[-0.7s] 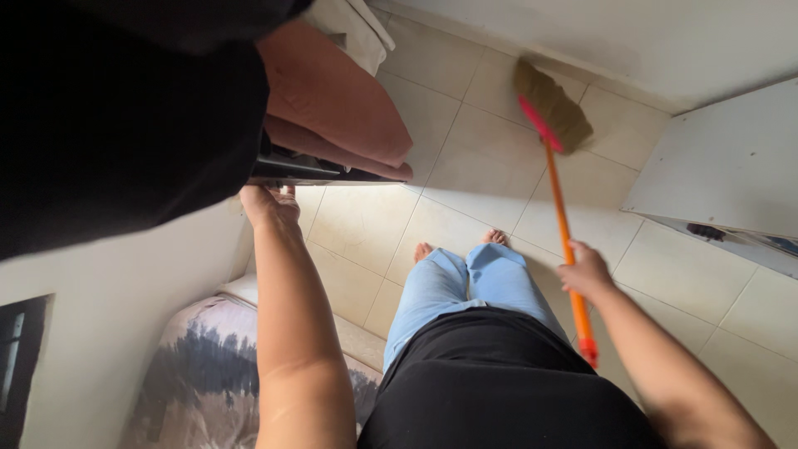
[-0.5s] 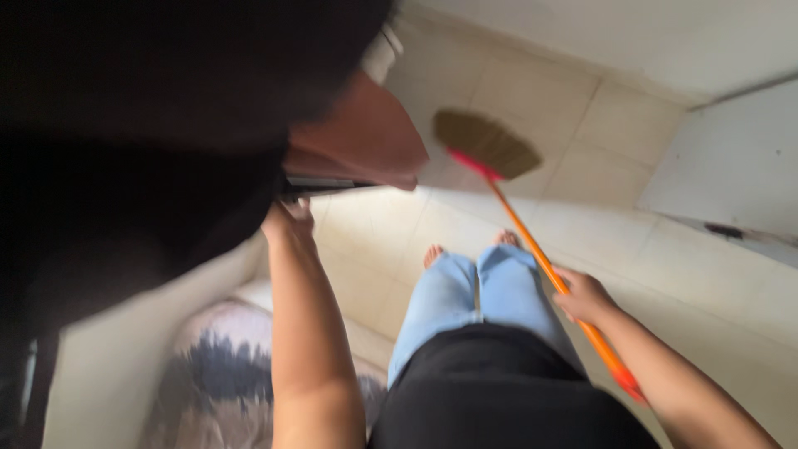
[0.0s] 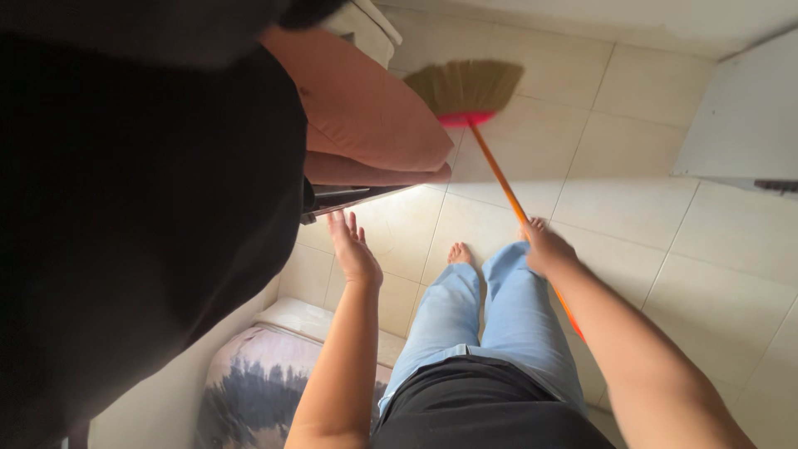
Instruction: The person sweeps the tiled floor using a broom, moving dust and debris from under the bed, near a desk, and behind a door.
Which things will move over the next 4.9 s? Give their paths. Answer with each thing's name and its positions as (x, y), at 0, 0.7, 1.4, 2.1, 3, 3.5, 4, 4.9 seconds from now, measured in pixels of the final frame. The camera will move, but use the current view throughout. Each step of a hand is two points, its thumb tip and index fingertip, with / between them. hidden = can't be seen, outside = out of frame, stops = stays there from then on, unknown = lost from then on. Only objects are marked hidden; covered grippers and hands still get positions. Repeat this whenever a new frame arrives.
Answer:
broom with orange handle: (494, 168) (671, 305) (649, 315) (372, 282) (509, 262) (503, 341) (507, 294) (510, 306)
left hand: (333, 219)/(327, 207) (435, 292)/(435, 283) (466, 346)/(467, 337) (448, 388)/(449, 380) (502, 330)/(500, 323) (553, 363)/(550, 354) (620, 385)/(616, 375) (621, 379)/(616, 369)
right hand: (535, 251)/(526, 225) (664, 381)/(669, 367) outside/(758, 436) (452, 323)/(441, 303) (606, 254)/(583, 237) (625, 300)/(582, 286) (565, 254)/(542, 251) (544, 272)/(537, 262)

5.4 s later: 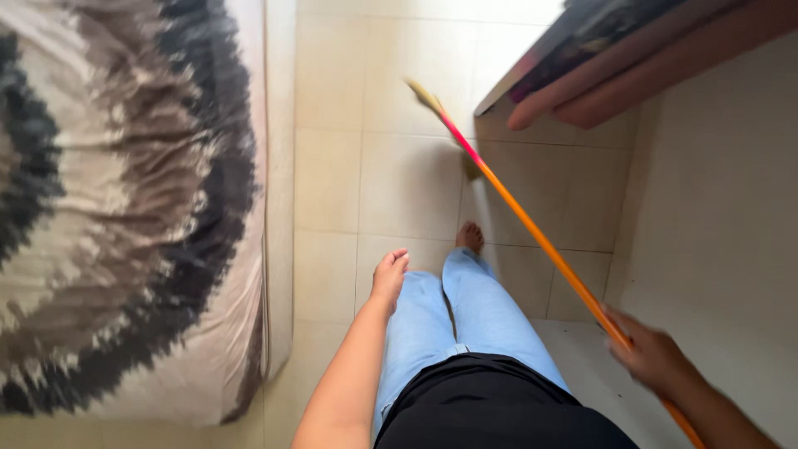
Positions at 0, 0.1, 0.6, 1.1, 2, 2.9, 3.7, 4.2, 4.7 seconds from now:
broom with orange handle: (517, 210) (566, 230) (631, 148) (527, 246) (465, 165) (439, 106) outside (536, 50) (555, 62)
dark gray door with metal handle: (561, 44) (561, 44) (561, 44) (561, 44) (561, 44) (561, 44) outside outside (789, 36)
left hand: (407, 256)/(408, 251) (426, 230)/(425, 222) (511, 212)/(508, 201) (449, 277)/(446, 270) (395, 278)/(397, 272) (426, 147)/(426, 138) outside outside outside/(671, 4)
right hand: (606, 340)/(607, 304) (638, 370)/(640, 331) (620, 198)/(634, 176) (595, 396)/(598, 367) (479, 265)/(490, 234) (500, 120)/(492, 110) (662, 18)/outside (715, 82)/(714, 40) (784, 140)/(776, 84)

